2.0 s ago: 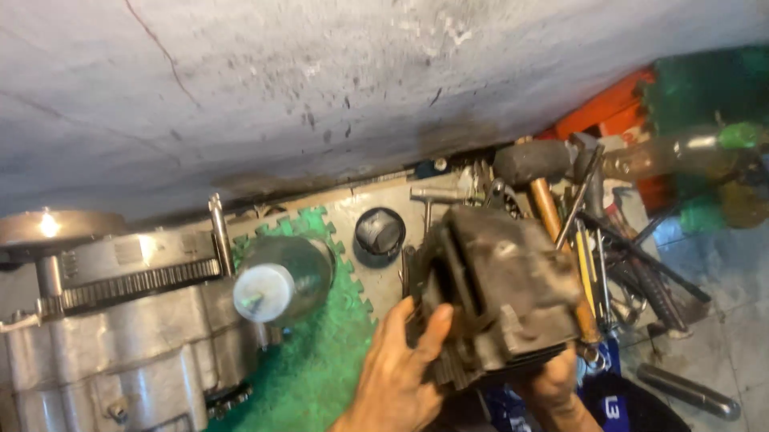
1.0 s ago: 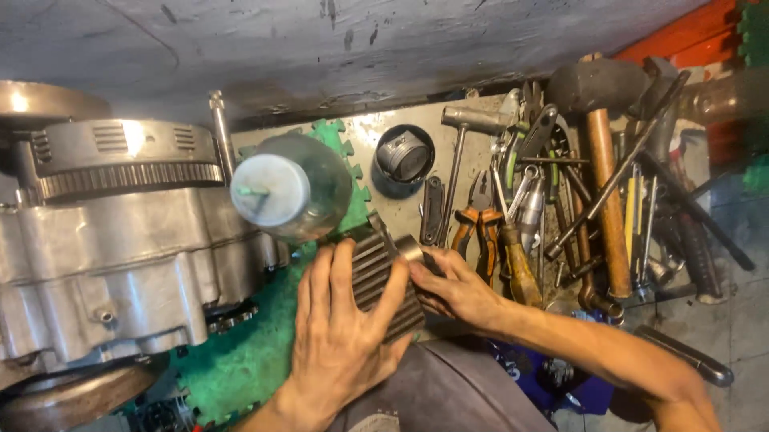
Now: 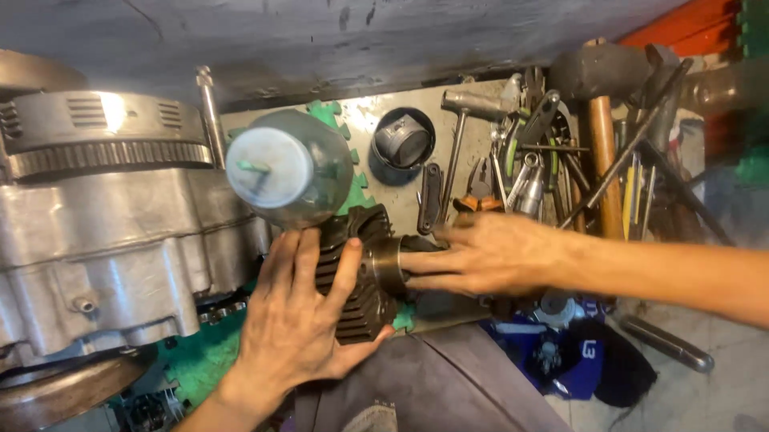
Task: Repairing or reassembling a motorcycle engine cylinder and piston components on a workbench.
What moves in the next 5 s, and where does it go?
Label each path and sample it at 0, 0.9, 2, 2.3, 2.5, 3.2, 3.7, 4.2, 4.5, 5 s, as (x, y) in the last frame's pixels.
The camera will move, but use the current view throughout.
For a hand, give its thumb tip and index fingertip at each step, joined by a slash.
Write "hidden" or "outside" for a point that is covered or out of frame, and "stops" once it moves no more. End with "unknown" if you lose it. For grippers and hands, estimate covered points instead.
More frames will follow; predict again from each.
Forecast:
finned engine cylinder block: (358, 276) (347, 281) (354, 281) (356, 283) (359, 282) (360, 273) (351, 274) (357, 278) (355, 273) (368, 296)
black cloth rag: (418, 245) (406, 234) (410, 272) (409, 264) (400, 225) (522, 218) (405, 285) (412, 312) (508, 249) (515, 192)
left hand: (384, 328)/(355, 237) (372, 340)/(344, 247) (379, 334)/(349, 246) (385, 335)/(353, 248) (383, 334)/(354, 248) (376, 330)/(346, 244) (370, 333)/(343, 243) (379, 330)/(352, 246) (375, 331)/(346, 252) (390, 349)/(339, 272)
right hand: (448, 297)/(383, 270) (431, 247)/(377, 270) (459, 299)/(426, 265) (416, 276)/(422, 223) (386, 259)/(389, 176) (530, 221)/(545, 186) (431, 333)/(392, 301) (434, 330)/(410, 292) (541, 286)/(524, 229) (406, 321)/(401, 272)

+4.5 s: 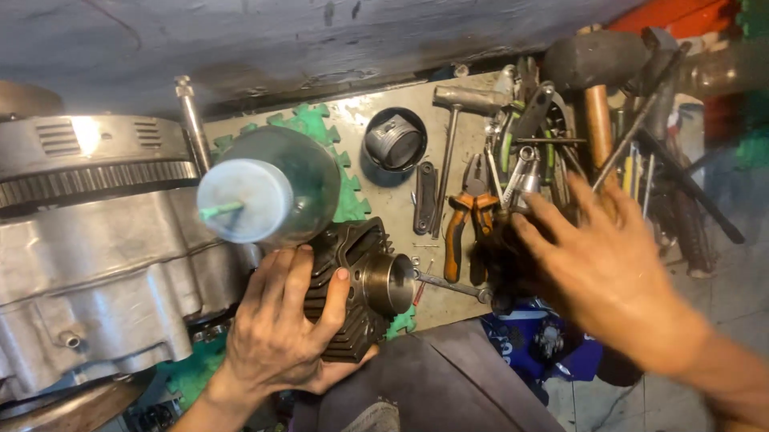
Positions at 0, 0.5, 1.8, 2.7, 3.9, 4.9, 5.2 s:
finned engine cylinder block: (356, 288) (369, 308) (450, 280) (399, 313) (363, 283) stops
black cloth rag: (509, 258) (513, 201) stops
left hand: (376, 345)/(346, 268) (392, 364)/(339, 289) (437, 373)/(378, 275) (439, 383)/(379, 331) (393, 333)/(344, 274) (391, 331)/(340, 278) (394, 336)/(345, 286)
right hand: (544, 296)/(525, 237) (409, 330)/(402, 281) (524, 327)/(534, 248) (447, 323)/(452, 260) (435, 300)/(399, 255) (446, 284)/(384, 260) (433, 315)/(403, 267)

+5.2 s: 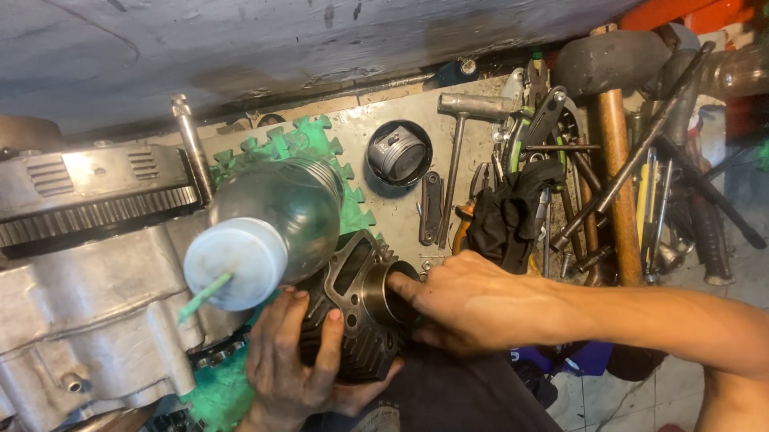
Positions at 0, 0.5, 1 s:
left hand: (389, 357)/(335, 310) (383, 370)/(337, 337) (386, 364)/(335, 321)
right hand: (430, 330)/(399, 279) (467, 310)/(401, 303) (480, 305)/(458, 297)

